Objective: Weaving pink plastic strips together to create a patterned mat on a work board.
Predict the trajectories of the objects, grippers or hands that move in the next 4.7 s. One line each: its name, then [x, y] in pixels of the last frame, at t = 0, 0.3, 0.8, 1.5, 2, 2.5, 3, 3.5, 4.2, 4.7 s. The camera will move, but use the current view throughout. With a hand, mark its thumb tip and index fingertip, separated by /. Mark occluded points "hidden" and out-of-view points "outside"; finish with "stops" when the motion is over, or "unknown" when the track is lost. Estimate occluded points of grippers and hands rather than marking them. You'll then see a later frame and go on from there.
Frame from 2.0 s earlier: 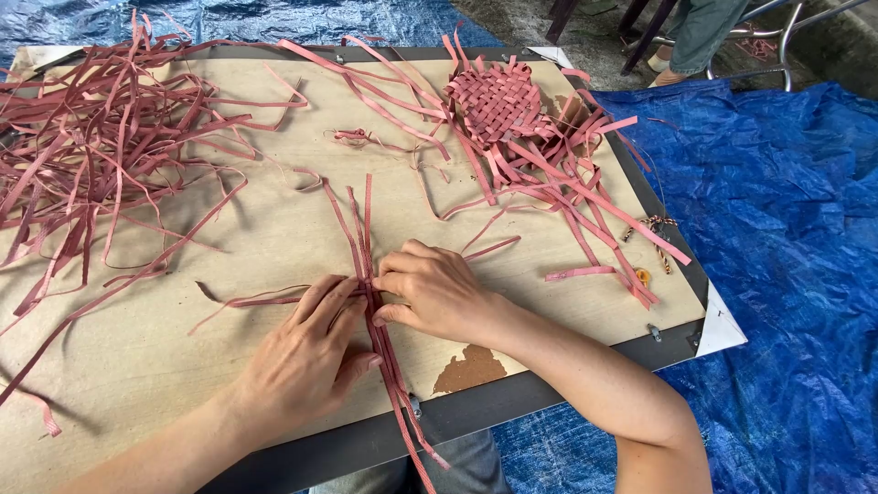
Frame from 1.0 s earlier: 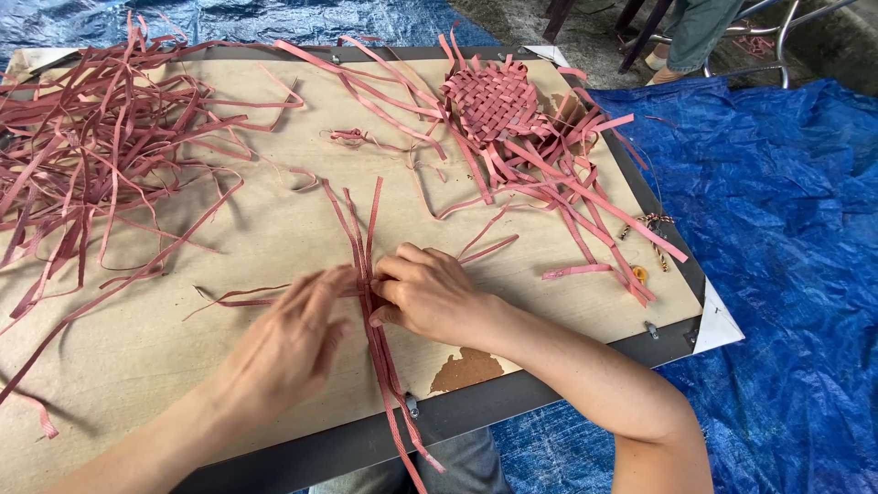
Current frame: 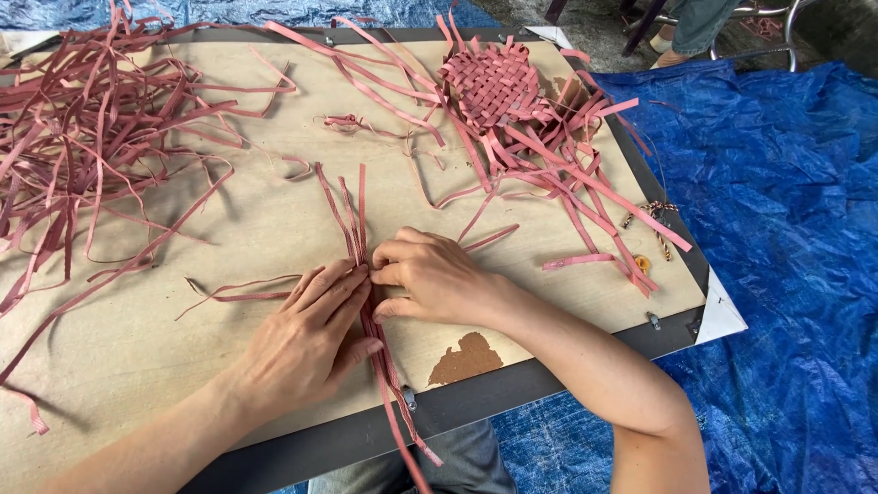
long pink plastic strip: [114, 274] [114, 274] [114, 274] [114, 274] [114, 274] [114, 274] [114, 274] [106, 287] [283, 162] [321, 218]
left hand: [382, 342]/[369, 283] [384, 346]/[375, 284] [383, 347]/[376, 286] [383, 344]/[377, 288] [382, 343]/[375, 289] [380, 345]/[373, 287] [372, 344]/[366, 297] [371, 343]/[364, 302] [375, 346]/[369, 291] [376, 346]/[372, 290]
right hand: [378, 313]/[374, 276] [380, 313]/[375, 276] [385, 282]/[373, 268] [378, 269]/[377, 270] [379, 270]/[365, 262] [385, 264]/[367, 264] [204, 209]/[204, 214] [189, 202]/[194, 208] [337, 151]/[306, 158] [385, 230]/[336, 213]

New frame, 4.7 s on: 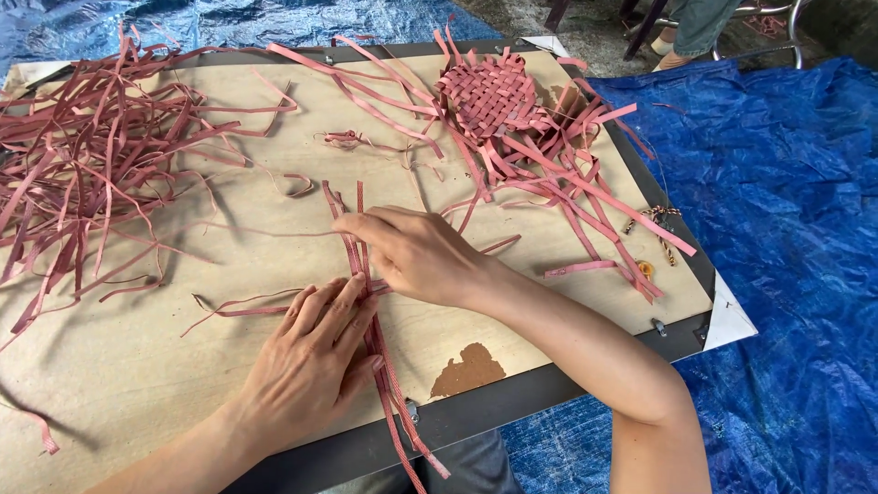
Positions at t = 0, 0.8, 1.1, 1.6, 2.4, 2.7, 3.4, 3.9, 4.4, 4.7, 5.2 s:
long pink plastic strip: [322, 233] [329, 177] [338, 196] [332, 201] [338, 260] [353, 272] [362, 277] [364, 281] [362, 278] [361, 278] hidden
right hand: [386, 243]/[338, 228] [378, 235]/[352, 211] [372, 238]/[343, 215] [371, 239]/[346, 235] [375, 252]/[365, 260] [400, 253]/[404, 275] [403, 262]/[406, 272] [353, 239]/[387, 252] [350, 232]/[360, 233] [352, 225]/[360, 225] [370, 272]/[373, 269]

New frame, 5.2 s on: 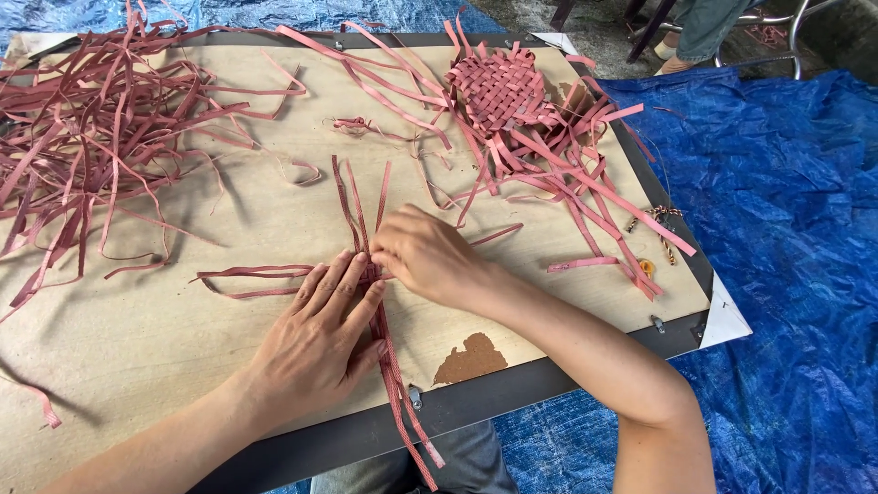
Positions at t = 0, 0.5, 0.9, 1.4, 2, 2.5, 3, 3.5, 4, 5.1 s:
left hand: [386, 345]/[381, 284] [389, 345]/[385, 282] [390, 347]/[386, 287] [392, 345]/[363, 309] [355, 290]/[357, 289] [357, 288]/[355, 286] [364, 290]/[359, 289] [370, 292]/[369, 290] [368, 290]/[373, 277] [355, 296]/[366, 293]
right hand: [377, 258]/[380, 255] [386, 281]/[381, 262] [386, 278]/[373, 255] [382, 280]/[374, 263] [384, 279]/[381, 276] [386, 283]/[378, 275] [376, 280]/[373, 270] [383, 295]/[378, 270] [380, 295]/[377, 273] [388, 280]/[388, 282]

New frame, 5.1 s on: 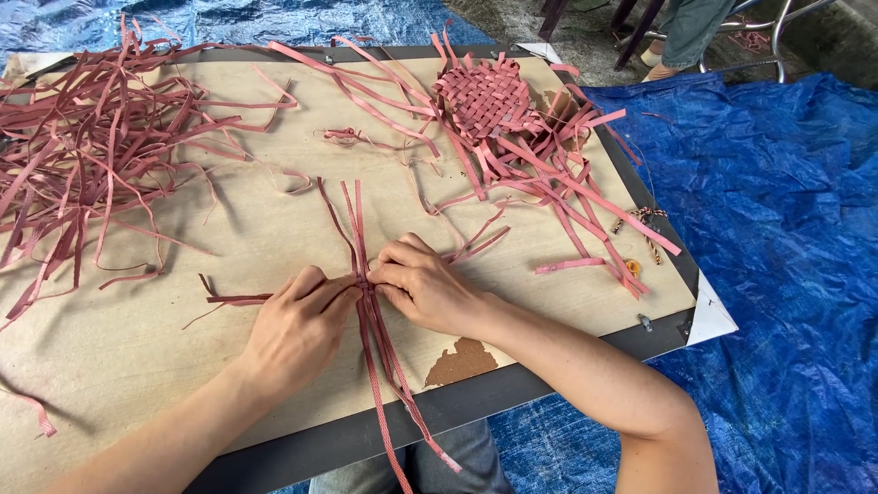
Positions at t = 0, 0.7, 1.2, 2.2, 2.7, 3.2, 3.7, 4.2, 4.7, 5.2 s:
left hand: [344, 303]/[355, 300] [339, 300]/[349, 300] [336, 305]/[346, 300] [348, 298]/[350, 296] [355, 304]/[351, 295] [363, 303]/[357, 292] [357, 308]/[359, 286] [372, 320]/[361, 295] [384, 335]/[367, 292] [378, 340]/[367, 294]
right hand: [377, 287]/[377, 288] [379, 286]/[373, 284] [380, 288]/[373, 281] [377, 291]/[370, 284] [379, 306]/[370, 286] [374, 307]/[367, 286] [376, 306]/[365, 289] [378, 304]/[361, 281] [382, 305]/[361, 271] [383, 306]/[363, 264]

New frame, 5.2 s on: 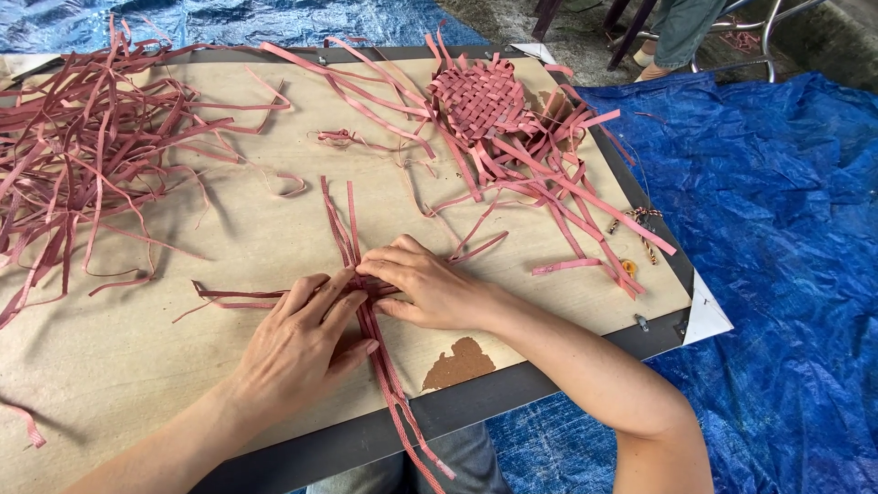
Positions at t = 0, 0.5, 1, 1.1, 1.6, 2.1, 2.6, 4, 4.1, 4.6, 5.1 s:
tangled pile of pink strips: [84, 143] [84, 143] [84, 143] [84, 143] [84, 143] [84, 143] [84, 143] [37, 153] [37, 151] [44, 151] [34, 153]
left hand: [374, 341]/[363, 295] [348, 321]/[362, 294] [384, 345]/[363, 280] [384, 345]/[360, 277] [385, 346]/[360, 278] [385, 347]/[363, 288] [382, 346]/[364, 297] [380, 345]/[364, 290] stops
right hand: [379, 307]/[358, 264] [369, 321]/[353, 269] [371, 321]/[349, 269] [373, 321]/[350, 271] [375, 316]/[350, 271] [378, 309]/[347, 268] [377, 310]/[346, 267] [249, 105]/[237, 117] [260, 90]/[226, 73] [192, 100]/[204, 83] [249, 36]/[239, 38]

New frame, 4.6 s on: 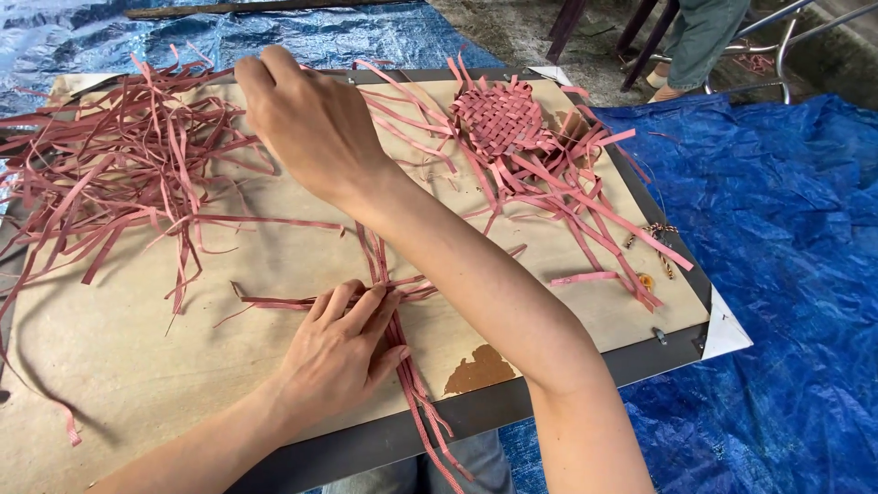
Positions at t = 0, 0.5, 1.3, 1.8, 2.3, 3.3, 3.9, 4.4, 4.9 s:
curved pink plastic strip: [6, 316] [6, 316] [6, 316] outside outside [271, 226] [236, 163] [74, 220] [304, 218]
left hand: [407, 346]/[395, 292] [405, 347]/[390, 293] [406, 345]/[389, 306] [406, 335]/[387, 309] [403, 337]/[395, 321] [402, 346]/[392, 291] [402, 348]/[390, 293] [383, 349]/[354, 360] [400, 345]/[388, 288]
right hand: [247, 115]/[261, 99] [299, 58]/[290, 60] [209, 122]/[215, 111] [17, 284]/[12, 290] outside [303, 223]/[296, 236] [268, 199]/[266, 196] [63, 245]/[100, 227] [317, 212]/[353, 229]

